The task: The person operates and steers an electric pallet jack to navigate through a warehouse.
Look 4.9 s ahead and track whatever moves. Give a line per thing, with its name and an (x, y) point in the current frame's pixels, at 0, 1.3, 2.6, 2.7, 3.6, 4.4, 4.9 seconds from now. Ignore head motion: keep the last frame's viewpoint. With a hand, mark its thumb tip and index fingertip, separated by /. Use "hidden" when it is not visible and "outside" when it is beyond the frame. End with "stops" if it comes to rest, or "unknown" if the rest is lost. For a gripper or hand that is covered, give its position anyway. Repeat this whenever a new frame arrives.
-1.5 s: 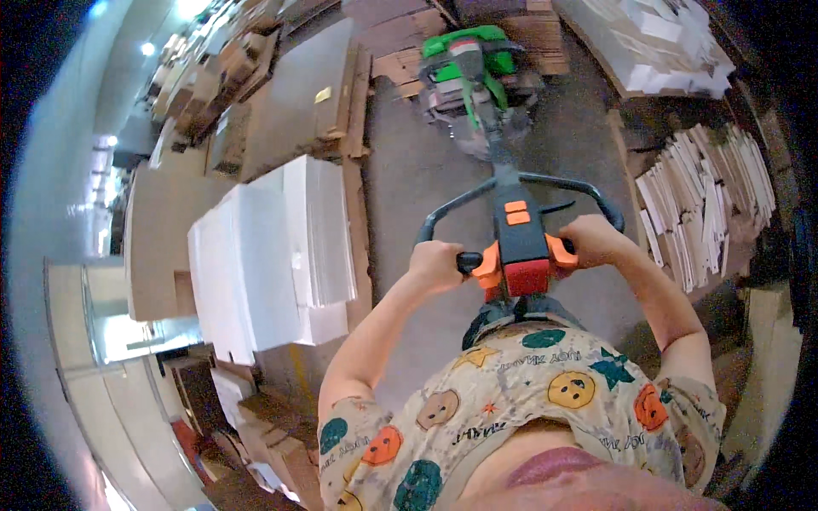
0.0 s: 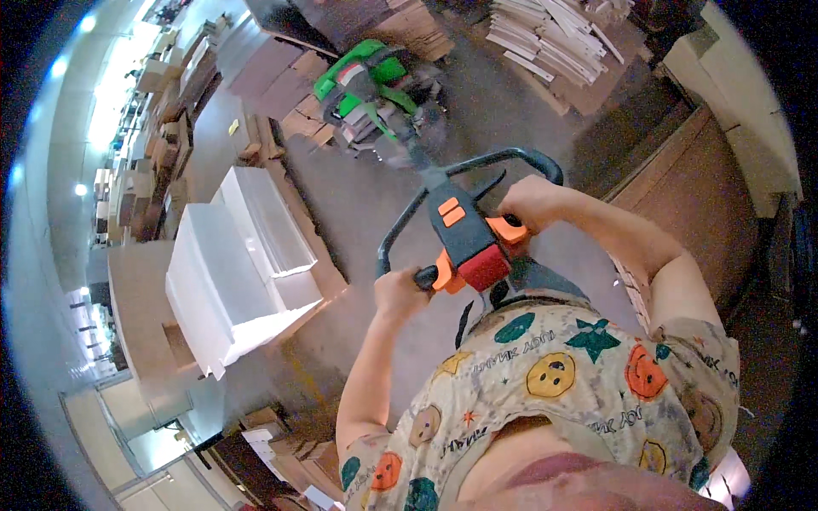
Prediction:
green electric pallet jack: (378, 107) (477, 343) (518, 487) (522, 492) outside outside outside
wooden pallet stacked with flat cardboard: (339, 33) (436, 301) (507, 502) (514, 508) outside outside outside
left hand: (431, 285)/(420, 277) (479, 436)/(467, 427) outside/(485, 509) outside outside outside outside
right hand: (528, 230)/(514, 218) (555, 415)/(551, 405) (546, 509)/(548, 501) outside/(548, 506) outside outside outside

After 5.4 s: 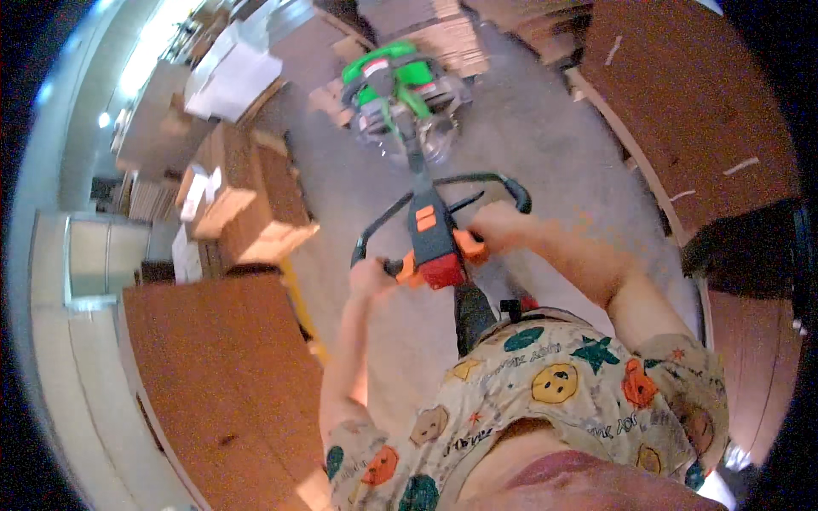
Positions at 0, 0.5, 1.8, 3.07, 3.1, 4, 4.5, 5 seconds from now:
green electric pallet jack: (399, 105) (380, 255) (408, 447) (424, 495) (425, 496) outside outside outside
wooden pallet stacked with flat cardboard: (364, 28) (359, 190) (394, 436) (405, 502) (406, 503) outside outside outside
left hand: (403, 274)/(392, 271) (398, 372)/(393, 365) (402, 496)/(401, 493) outside outside outside outside outside
right hand: (485, 250)/(482, 234) (463, 365)/(466, 342) (456, 496)/(455, 491) outside outside outside outside outside

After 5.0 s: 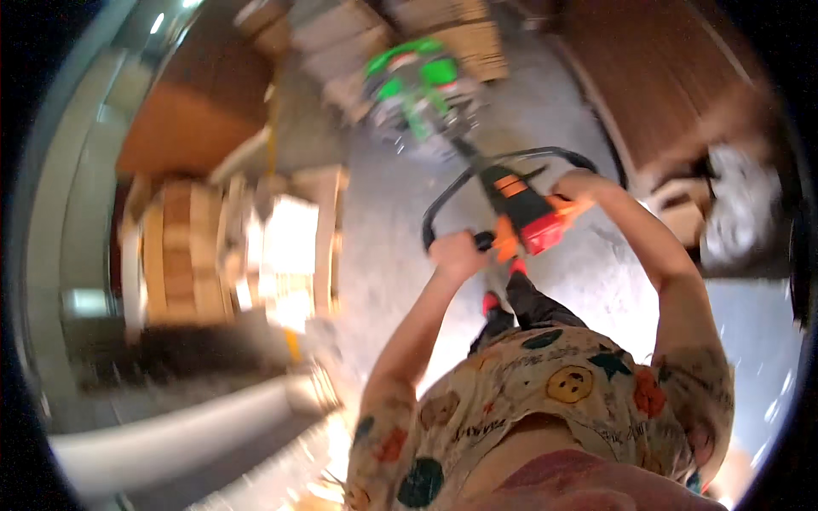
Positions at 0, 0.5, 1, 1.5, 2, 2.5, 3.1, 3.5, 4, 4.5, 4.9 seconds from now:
green electric pallet jack: (424, 105) (437, 153) (496, 209) (516, 306) (546, 396) (564, 468) outside outside outside outside outside
wooden pallet stacked with flat cardboard: (394, 26) (428, 66) (533, 124) (511, 222) (545, 365) (584, 466) outside outside outside outside outside
left hand: (483, 251)/(470, 246) (489, 290)/(485, 283) (536, 352)/(528, 343) (574, 424)/(571, 415) (572, 478)/(571, 473) outside/(555, 509) outside outside outside outside outside
right hand: (567, 235)/(565, 206) (581, 262)/(576, 233) (618, 316)/(617, 288) (646, 368)/(645, 358) (639, 438)/(641, 430) (615, 492)/(621, 482) outside outside outside outside outside

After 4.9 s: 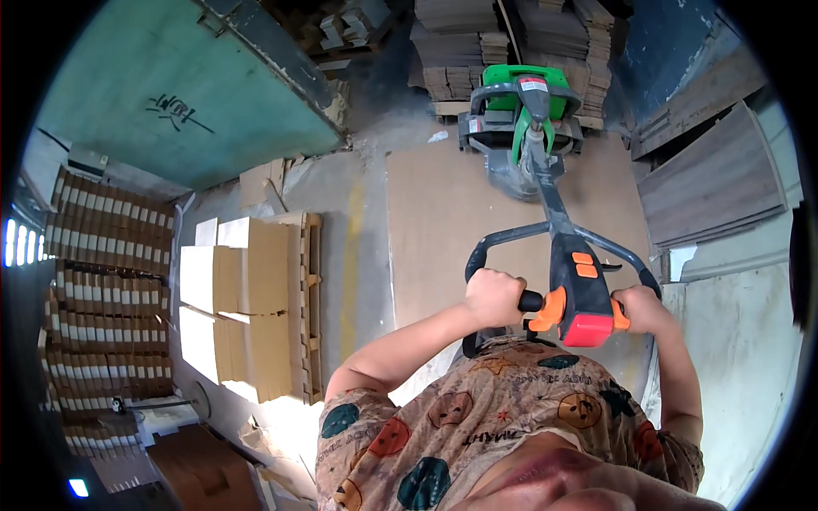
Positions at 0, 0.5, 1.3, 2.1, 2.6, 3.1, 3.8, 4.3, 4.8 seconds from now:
green electric pallet jack: (532, 135) (563, 285) (481, 488) outside outside outside outside outside outside
wooden pallet stacked with flat cardboard: (514, 38) (561, 128) (515, 390) outside outside outside outside outside outside
right hand: (608, 331)/(619, 308) (572, 444)/(591, 417) outside outside outside outside outside outside outside

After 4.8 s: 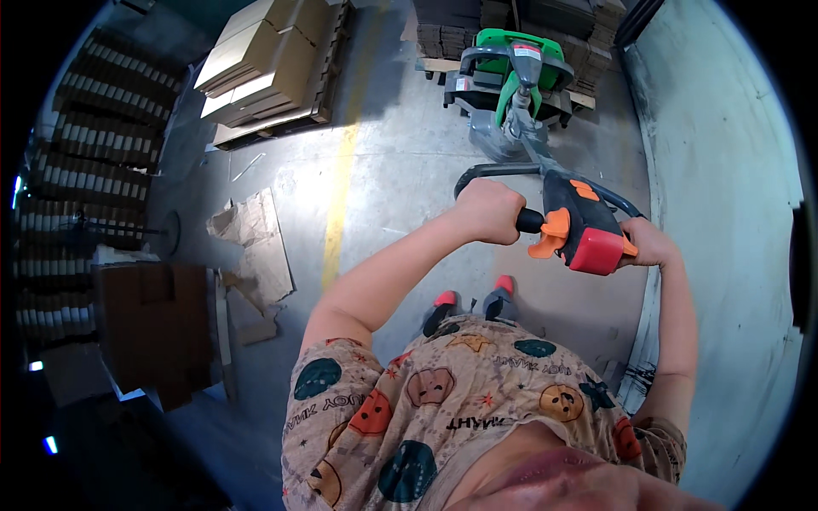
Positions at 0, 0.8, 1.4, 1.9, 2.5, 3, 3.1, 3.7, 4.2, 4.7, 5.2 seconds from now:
green electric pallet jack: (519, 102) (521, 94) (522, 85) (499, 64) (498, 14) (490, 40) (487, 20) (515, 110) stops
wooden pallet stacked with flat cardboard: (514, 18) outside outside outside outside outside outside (472, 16) stops
left hand: (508, 232)/(505, 221) (489, 229)/(481, 214) (479, 217)/(462, 195) (336, 88)/(366, 92) unknown
right hand: (614, 274)/(618, 247) (635, 286)/(635, 251) (679, 293)/(676, 242) unknown

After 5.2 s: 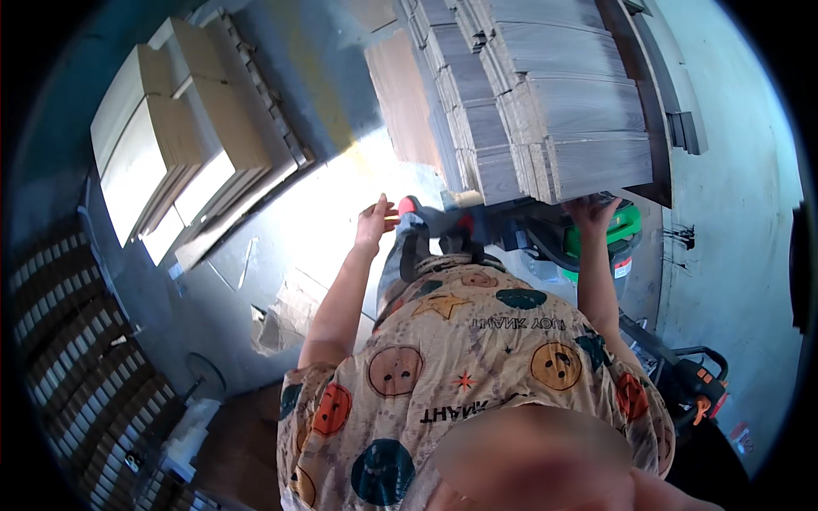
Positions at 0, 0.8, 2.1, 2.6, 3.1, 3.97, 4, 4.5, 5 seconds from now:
green electric pallet jack: (571, 249) (571, 249) hidden hidden (613, 322) (664, 359) (670, 363) (694, 366) (705, 366)
wooden pallet stacked with flat cardboard: (556, 102) (556, 102) (556, 102) (556, 102) (556, 102) (685, 431) (689, 434) (706, 433) (716, 440)
left hand: (383, 196)/(392, 206) (422, 175)/(421, 185) (432, 328)/(420, 334) (603, 387)/(599, 376) (637, 438)/(645, 434) (657, 402)/(658, 401) (658, 404)/(658, 404) (650, 404)/(650, 403) (657, 412)/(659, 413)
right hand: (619, 195)/(587, 173) (593, 170)/(563, 152) unknown

